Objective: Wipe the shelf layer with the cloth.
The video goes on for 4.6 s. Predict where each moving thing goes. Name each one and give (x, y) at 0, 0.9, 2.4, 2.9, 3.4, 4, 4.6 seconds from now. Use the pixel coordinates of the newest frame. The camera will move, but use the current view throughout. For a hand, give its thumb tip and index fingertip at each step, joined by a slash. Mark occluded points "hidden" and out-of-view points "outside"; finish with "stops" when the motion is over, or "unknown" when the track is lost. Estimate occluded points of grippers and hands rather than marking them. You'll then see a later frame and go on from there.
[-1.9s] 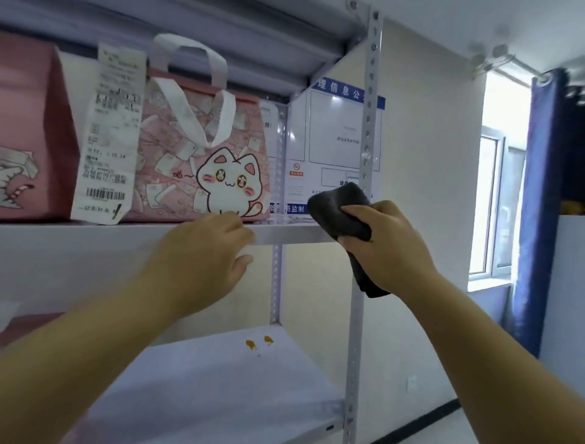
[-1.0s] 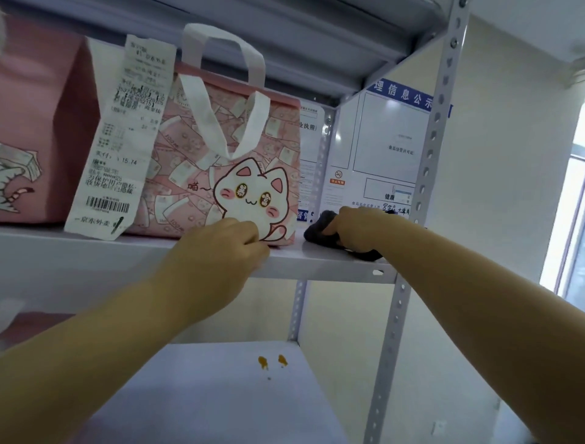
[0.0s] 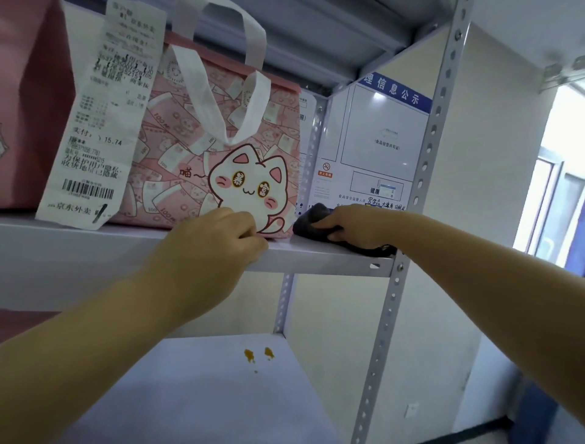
dark gray cleaning cloth: (324, 229) (331, 236) (276, 386) (270, 346) (269, 347) (273, 341) (261, 336)
left hand: (238, 257)/(248, 254) (234, 258)/(252, 251) (196, 420)/(196, 399) (202, 403)/(188, 401) (197, 403)/(193, 391) (199, 401)/(188, 399) (195, 401)/(192, 391)
right hand: (329, 233)/(310, 223) (334, 238)/(319, 235) (270, 396)/(271, 388) (264, 350)/(267, 347) (269, 351)/(274, 344) (273, 343)/(277, 335) (260, 342)/(256, 337)

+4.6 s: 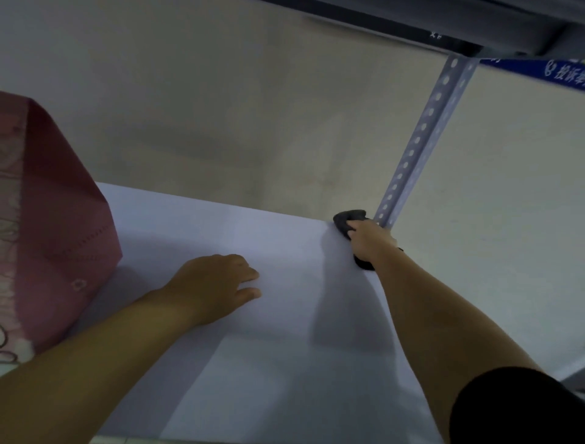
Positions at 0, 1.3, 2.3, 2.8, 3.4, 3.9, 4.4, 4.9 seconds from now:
dark gray cleaning cloth: (355, 229) outside outside outside (302, 384) (293, 392) (287, 416) outside
left hand: (263, 285)/(262, 271) outside outside outside outside outside outside outside
right hand: (352, 235)/(346, 228) outside outside/(317, 429) outside/(280, 442) (300, 383)/(310, 363) (291, 400)/(289, 377) (283, 423)/(281, 398) outside/(270, 421)

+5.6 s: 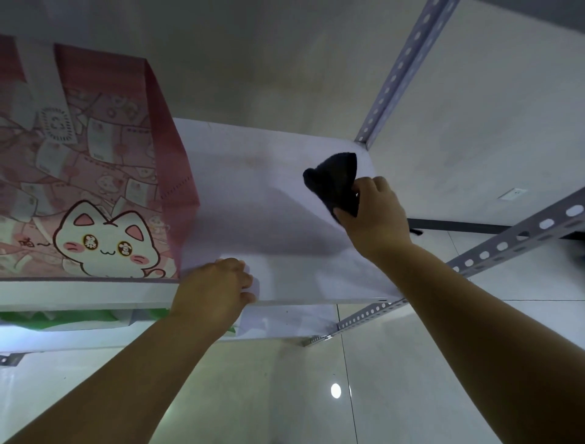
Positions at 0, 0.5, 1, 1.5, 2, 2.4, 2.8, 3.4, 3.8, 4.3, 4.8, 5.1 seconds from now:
dark gray cleaning cloth: (338, 185) (300, 237) (338, 246) (284, 276) (315, 338) (329, 380) (309, 352) (293, 315) (301, 302) (307, 272) (305, 286) (304, 278)
left hand: (253, 319)/(244, 315) (258, 279)/(262, 255) (232, 289)/(240, 279) (226, 295)/(236, 271) (240, 362)/(241, 333) (276, 407)/(272, 389) (273, 372)/(271, 359) (263, 334)/(258, 331) (273, 332)/(269, 324) (277, 330)/(269, 322) (275, 329)/(269, 324) (264, 330)/(267, 324)
right hand: (338, 204)/(351, 190) (296, 229)/(295, 207) (334, 240)/(341, 218) (269, 296)/(279, 244) (303, 357)/(321, 309) (319, 388)/(329, 347) (300, 357)/(310, 328) (287, 318)/(293, 300) (295, 303)/(305, 288) (302, 272)/(309, 264) (302, 287)/(308, 276) (303, 278)/(312, 271)

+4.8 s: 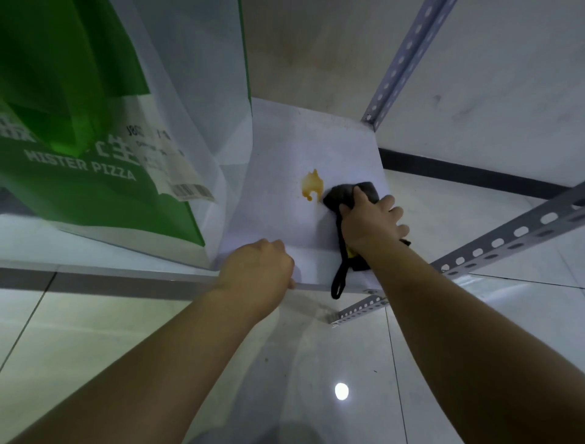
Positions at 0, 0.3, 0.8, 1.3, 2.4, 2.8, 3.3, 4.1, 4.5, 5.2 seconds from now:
dark gray cleaning cloth: (352, 205) (350, 193) (309, 177) (309, 181) (337, 254) (298, 328) outside outside outside outside
left hand: (293, 269)/(281, 261) (271, 269)/(278, 261) (250, 307)/(264, 290) (273, 265)/(282, 255) (250, 318)/(268, 299) (189, 404)/(195, 361) outside unknown
right hand: (347, 203)/(357, 190) (349, 189)/(364, 183) (304, 187)/(302, 169) (303, 189)/(299, 171) (340, 269)/(335, 243) (309, 333)/(286, 295) outside outside outside outside

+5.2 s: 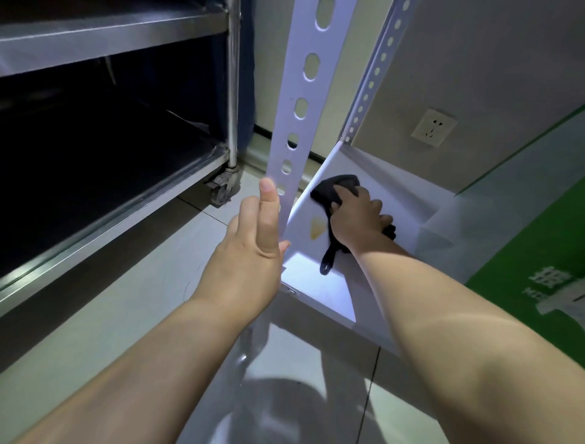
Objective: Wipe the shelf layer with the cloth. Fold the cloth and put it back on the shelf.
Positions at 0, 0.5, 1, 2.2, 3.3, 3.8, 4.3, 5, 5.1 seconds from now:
dark gray cleaning cloth: (340, 200) (349, 218) (306, 245) (331, 228) hidden hidden hidden hidden hidden
right hand: (340, 202)/(335, 185) (351, 222)/(345, 200) (301, 238)/(284, 223) (331, 236)/(325, 214) unknown

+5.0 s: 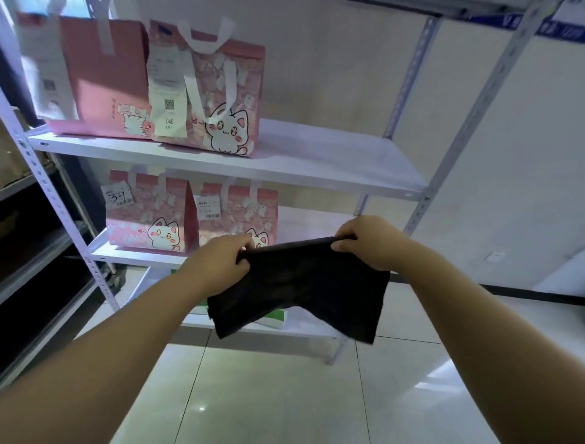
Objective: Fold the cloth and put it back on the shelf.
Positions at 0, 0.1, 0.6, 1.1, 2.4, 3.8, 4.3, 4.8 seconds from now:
dark gray cleaning cloth: (300, 279) (291, 268) (264, 274) (257, 252) (249, 243) (257, 253) (284, 239) (329, 157)
left hand: (244, 257)/(253, 254) (242, 243)/(244, 241) (213, 244)/(201, 227) (215, 217)/(200, 208) (182, 190)/(185, 199) (246, 220)/(250, 207) (251, 213)/(256, 208) (309, 118)/(319, 116)
right hand: (331, 242)/(335, 245) (331, 233)/(337, 240) (326, 260)/(340, 239) (316, 220)/(332, 219) (321, 208)/(331, 220) (273, 221)/(255, 220) (316, 206)/(295, 191) (377, 135)/(358, 138)

